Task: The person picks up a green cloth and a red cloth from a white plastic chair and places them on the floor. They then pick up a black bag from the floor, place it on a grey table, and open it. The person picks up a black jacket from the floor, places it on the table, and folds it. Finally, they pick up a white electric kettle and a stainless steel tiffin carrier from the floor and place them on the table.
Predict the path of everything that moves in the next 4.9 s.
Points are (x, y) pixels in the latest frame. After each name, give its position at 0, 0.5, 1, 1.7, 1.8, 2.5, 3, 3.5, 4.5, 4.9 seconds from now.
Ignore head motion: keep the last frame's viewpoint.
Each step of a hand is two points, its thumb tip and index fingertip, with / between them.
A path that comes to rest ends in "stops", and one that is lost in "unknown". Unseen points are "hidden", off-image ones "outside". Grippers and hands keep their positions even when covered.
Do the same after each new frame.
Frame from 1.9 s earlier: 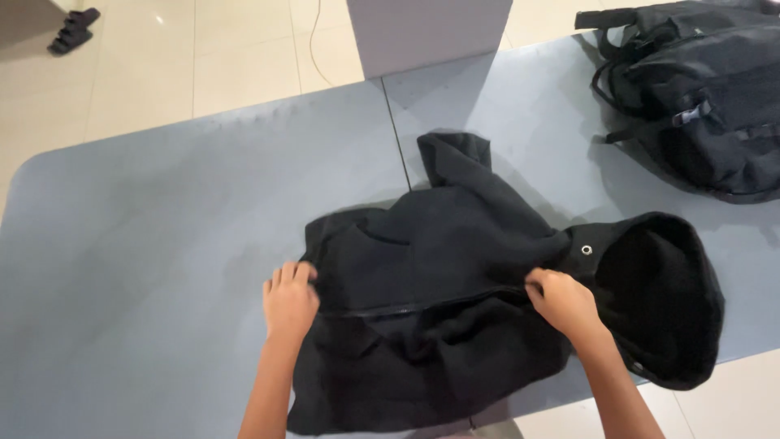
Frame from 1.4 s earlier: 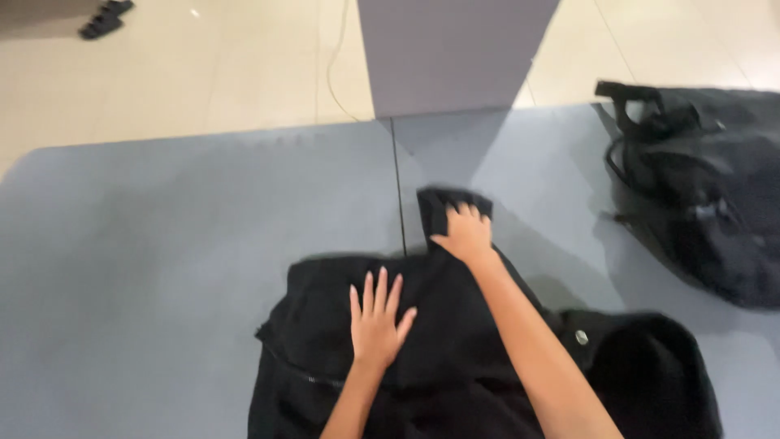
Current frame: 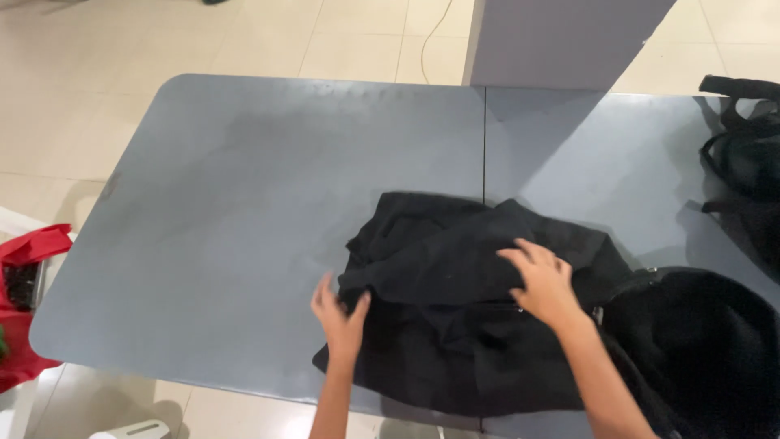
black hooded jacket: (518, 307) (543, 305) (543, 297) (524, 305) (516, 304) (531, 313) (498, 306) (473, 307) (494, 292) (521, 333)
left hand: (362, 293)/(334, 278) (365, 306)/(342, 283) (441, 300)/(445, 273) (690, 374)/(683, 326) (688, 362)/(666, 313) (635, 297)/(637, 295) (448, 271)/(472, 272) (507, 298)/(501, 268) (484, 381)/(496, 313) (424, 313)/(423, 301)
right hand: (516, 293)/(507, 254) (494, 282)/(499, 244) (499, 308)/(514, 275) (755, 375)/outside (745, 378)/(769, 352) (726, 359)/(726, 349) (493, 354)/(510, 302) (466, 350)/(483, 294) (544, 347)/(532, 303) (580, 321)/(547, 299)

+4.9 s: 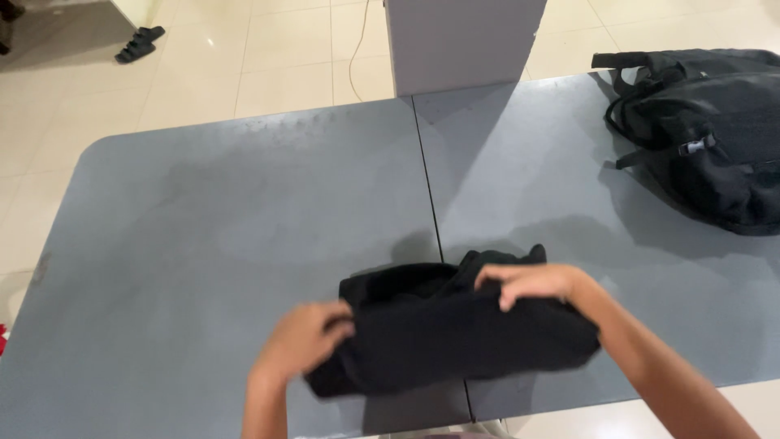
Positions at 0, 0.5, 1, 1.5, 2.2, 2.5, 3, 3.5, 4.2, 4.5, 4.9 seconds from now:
black hooded jacket: (451, 329) (430, 325) (429, 330) (422, 315) (363, 334) (340, 359) (350, 370) (383, 340) (421, 215) (399, 280) (411, 278)
left hand: (350, 329)/(350, 317) (425, 312)/(412, 287) (429, 301)/(410, 276) (395, 333)/(383, 306) (358, 399)/(370, 376) outside (346, 397)/(273, 409) (381, 373)/(311, 310) (357, 307)/(388, 201) (373, 355)/(401, 274) (386, 253)/(372, 248)
right hand: (505, 306)/(477, 290) (446, 323)/(446, 298) (477, 303)/(476, 276) (522, 301)/(547, 289) (316, 352)/(310, 336) (322, 347)/(310, 341) (372, 313)/(375, 290) (428, 294)/(425, 273) (488, 246)/(494, 198) (465, 336)/(468, 310) (448, 220)/(463, 239)

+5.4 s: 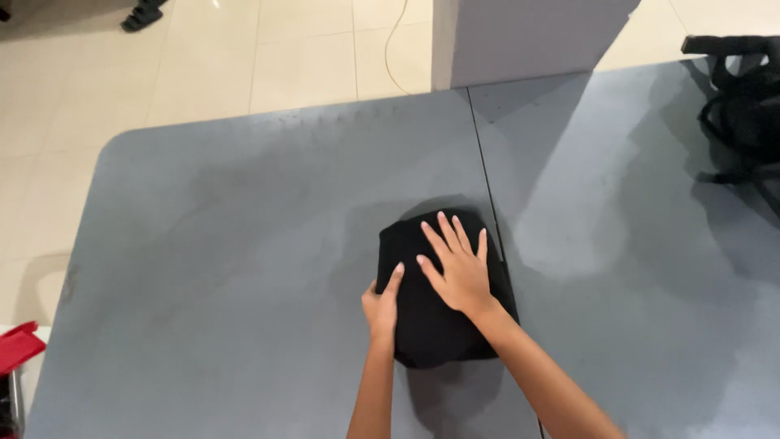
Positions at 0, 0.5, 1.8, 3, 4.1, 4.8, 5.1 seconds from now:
black hooded jacket: (441, 290) (435, 257) (651, 114) (711, 176) stops
left hand: (400, 271)/(397, 275) (377, 256)/(365, 273) (579, 127)/(552, 137) outside/(408, 404) outside outside outside
right hand: (422, 260)/(429, 225) (477, 266)/(500, 226) (606, 154)/(620, 121) outside/(432, 399) outside outside outside

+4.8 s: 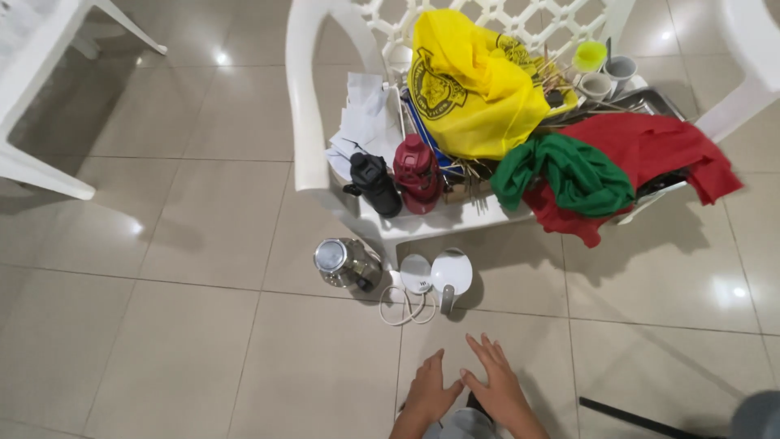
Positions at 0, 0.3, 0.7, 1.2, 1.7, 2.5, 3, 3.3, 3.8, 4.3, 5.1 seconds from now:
white electric kettle: (451, 276) (451, 276) (458, 280) (468, 310) (531, 368) outside hidden hidden hidden hidden hidden
left hand: (461, 385)/(438, 349) (448, 328)/(435, 320) (461, 325)/(454, 312) (436, 322)/(430, 315) (503, 319)/(511, 307) outside unknown
right hand: (462, 373)/(468, 336) (449, 326)/(457, 314) (447, 310)/(450, 309) (466, 354)/(473, 338) unknown

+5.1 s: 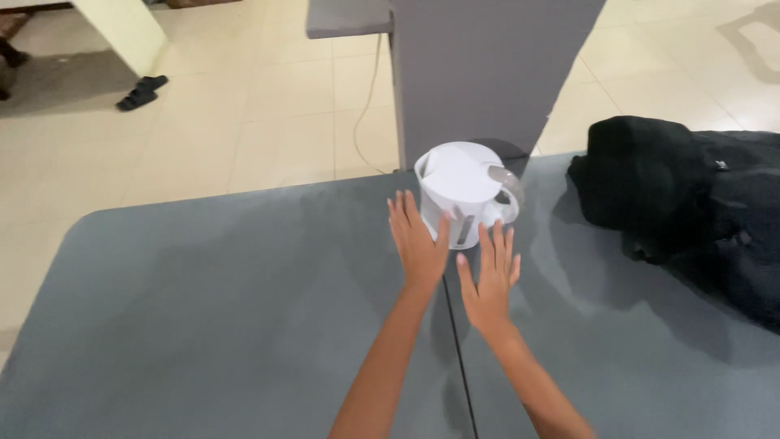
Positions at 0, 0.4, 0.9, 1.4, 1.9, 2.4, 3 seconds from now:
left hand: (447, 216)/(406, 194) (373, 366)/(332, 320) outside outside outside outside outside
right hand: (462, 257)/(485, 225) (385, 373)/(392, 329) outside outside outside outside outside

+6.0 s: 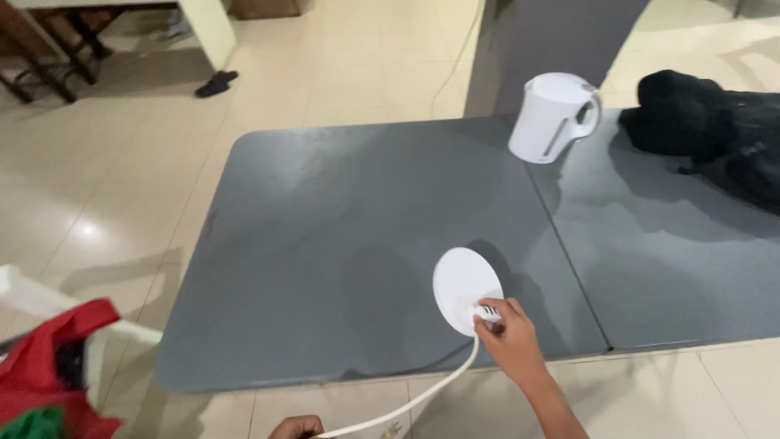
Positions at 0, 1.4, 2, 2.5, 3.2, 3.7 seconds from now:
white electric kettle: (553, 117) (553, 117) (545, 94) (548, 94) (560, 104) (559, 116)
white kettle base with cord: (468, 290) (538, 162) (569, 150) (555, 148) (535, 138) hidden
left hand: (325, 432)/outside (469, 170)/(462, 146) (551, 183)/(551, 161) (557, 178)/(548, 157) (542, 161)/(520, 145) (554, 171)/(528, 161)
right hand: (476, 319)/(480, 301) (539, 184)/(536, 177) (567, 100)/(583, 87) (565, 104)/(568, 98) (593, 110)/(592, 102) (588, 122)/(589, 116)

